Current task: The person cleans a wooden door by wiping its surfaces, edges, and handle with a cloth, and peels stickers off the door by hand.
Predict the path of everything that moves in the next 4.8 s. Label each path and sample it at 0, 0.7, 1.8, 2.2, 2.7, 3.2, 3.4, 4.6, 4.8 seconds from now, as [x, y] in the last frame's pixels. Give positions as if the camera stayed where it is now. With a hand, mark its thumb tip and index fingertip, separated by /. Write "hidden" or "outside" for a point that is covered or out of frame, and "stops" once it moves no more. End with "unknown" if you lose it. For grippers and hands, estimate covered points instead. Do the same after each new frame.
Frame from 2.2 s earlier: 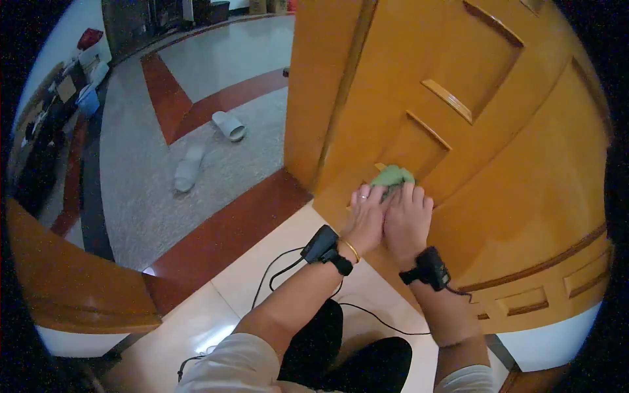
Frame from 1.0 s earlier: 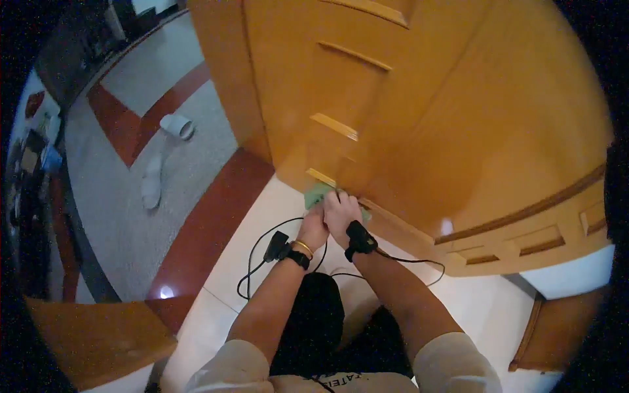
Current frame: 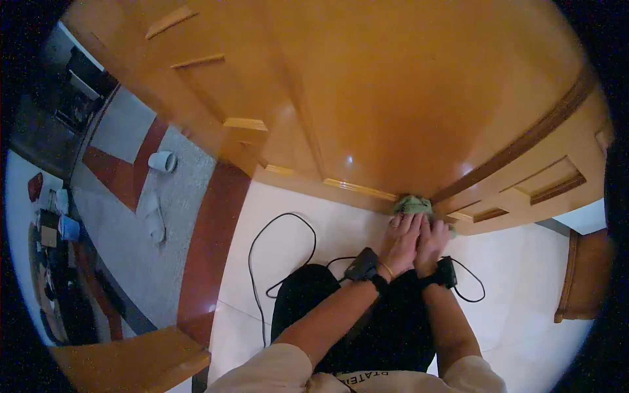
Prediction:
green cleaning cloth: [413, 206] [313, 196] [466, 227] [465, 225] [477, 198] [469, 226] [508, 206] hidden hidden
left hand: [416, 233]/[418, 210] [290, 194]/[303, 187] [449, 244]/[456, 222] [446, 248]/[459, 220] [444, 228]/[449, 214] [435, 262]/[446, 231] [480, 267]/[503, 222] unknown
right hand: [421, 229]/[423, 213] [319, 211]/[314, 195] [467, 234]/[473, 225] [466, 240]/[475, 223] [462, 206]/[472, 194] [481, 243]/[493, 226] [505, 213]/[518, 200] unknown

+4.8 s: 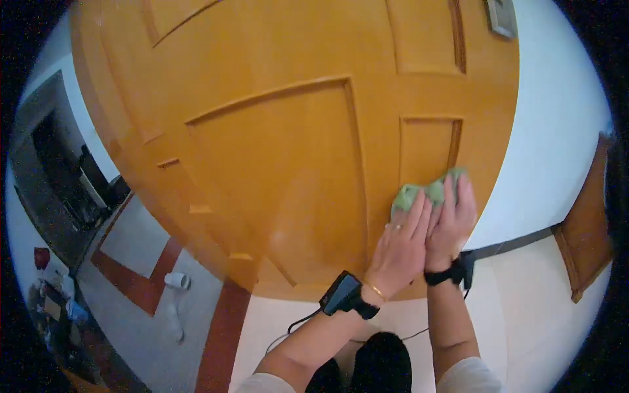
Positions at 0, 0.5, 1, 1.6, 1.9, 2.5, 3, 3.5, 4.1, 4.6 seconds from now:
green cleaning cloth: [427, 194] [375, 203] [414, 193] [420, 206] [423, 205] [424, 213] [408, 203] [451, 168] [485, 147] [383, 15]
left hand: [421, 239]/[428, 202] [358, 233]/[361, 194] [262, 353]/[260, 346] outside [280, 388]/[282, 390] [282, 378]/[276, 375] [279, 357]/[285, 350] [344, 337]/[351, 323] [325, 109]/[291, 40] [255, 128]/[225, 82]
right hand: [443, 202]/[452, 182] [394, 202]/[397, 182] [440, 181]/[432, 160] [443, 173]/[441, 163] [449, 172]/[445, 162] [442, 181]/[439, 169] [429, 176]/[431, 162] [474, 146]/[476, 139] [498, 125]/[520, 111] outside

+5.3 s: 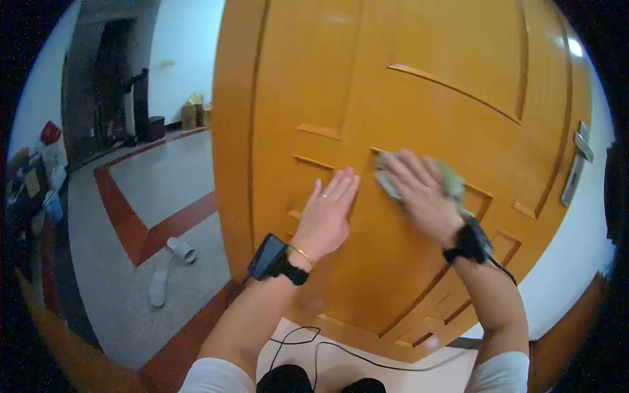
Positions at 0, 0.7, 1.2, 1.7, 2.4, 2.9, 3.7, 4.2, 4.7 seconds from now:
green cleaning cloth: [423, 179] [417, 84] [347, 143] [306, 234] [330, 232] [325, 311] [407, 332] [500, 310] [447, 165]
left hand: [340, 213]/[355, 179] [348, 217]/[358, 179] [346, 222]/[356, 203] [310, 232]/[300, 218] [337, 246]/[332, 232] [332, 318]/[324, 307] [400, 329]/[403, 326] [498, 318]/[501, 291] [439, 184]/[446, 156]
right hand: [410, 194]/[392, 171] [399, 71]/[401, 54] [328, 146]/[320, 134] [321, 218]/[312, 214] [489, 181]/[513, 151] [484, 202]/[506, 180] [516, 215]/[535, 201] unknown

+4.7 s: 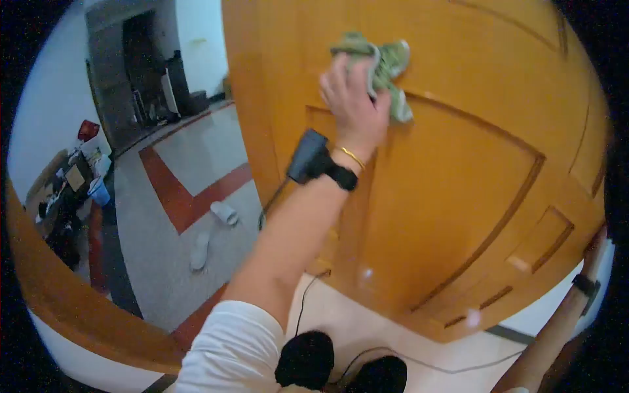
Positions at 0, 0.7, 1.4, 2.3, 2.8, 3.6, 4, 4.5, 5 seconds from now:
green cleaning cloth: [378, 69] [345, 140] [452, 210] hidden hidden outside outside [472, 387] outside
wooden door: [447, 128] [447, 128] [418, 237] hidden hidden hidden hidden hidden hidden
left hand: [381, 89]/[367, 59] [334, 131]/[325, 120] [330, 163]/[315, 144] unknown

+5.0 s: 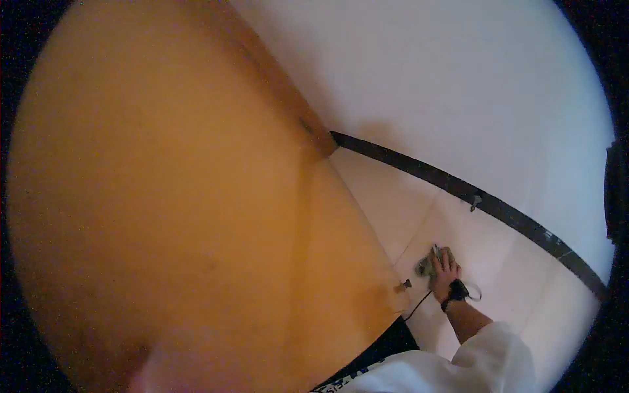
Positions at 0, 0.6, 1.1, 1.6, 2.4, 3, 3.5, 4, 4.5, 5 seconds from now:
green cleaning cloth: [430, 263] [437, 271] [439, 269] [180, 195] [306, 244] [332, 156] [234, 197] [250, 90] [196, 122] [59, 267]
wooden door: [187, 206] [157, 262] [176, 229] [164, 202] [204, 198] [214, 213] [149, 176] [128, 178] [96, 182] [72, 189]
left hand: [87, 312]/[68, 272] [98, 354]/[79, 335] [94, 271]/[99, 265] [104, 266]/[94, 260] [105, 271]/[98, 269] [112, 260]/[105, 260] [85, 260]/[87, 254] [88, 264]/[91, 255] [90, 262]/[101, 257] [93, 272]/[97, 262]
right hand: [434, 277]/[434, 257] [438, 281]/[442, 264] [443, 282]/[444, 264] [191, 207]/[186, 184] [310, 229]/[305, 229] [327, 150]/[323, 153] [223, 205]/[229, 194] [242, 93]/[250, 84] [190, 137]/[201, 115] [63, 256]/[43, 263]

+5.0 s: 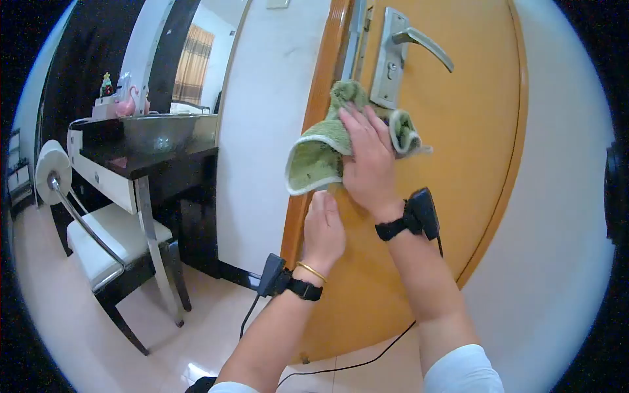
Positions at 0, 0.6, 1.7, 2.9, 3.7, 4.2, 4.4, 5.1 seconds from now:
green cleaning cloth: [339, 142] [349, 160] [374, 210] [387, 222] [417, 13] [401, 178] [418, 131] [434, 162]
wooden door: [432, 167] [445, 152] [464, 181] [469, 164] [466, 180] [492, 141] [495, 139] [490, 153]
left hand: [331, 196]/[330, 193] [332, 215]/[333, 216] [365, 239]/[364, 226] [368, 241]/[364, 238] [374, 255]/[373, 256] [372, 255]/[371, 251] [377, 259]/[374, 256] [371, 253]/[371, 254]
right hand: [355, 152]/[344, 111] [368, 164]/[377, 119] [392, 218]/[400, 171] [399, 221]/[407, 181] [451, 14]/outside [430, 175]/[447, 120] [440, 132]/[463, 73] [458, 149]/[472, 110]

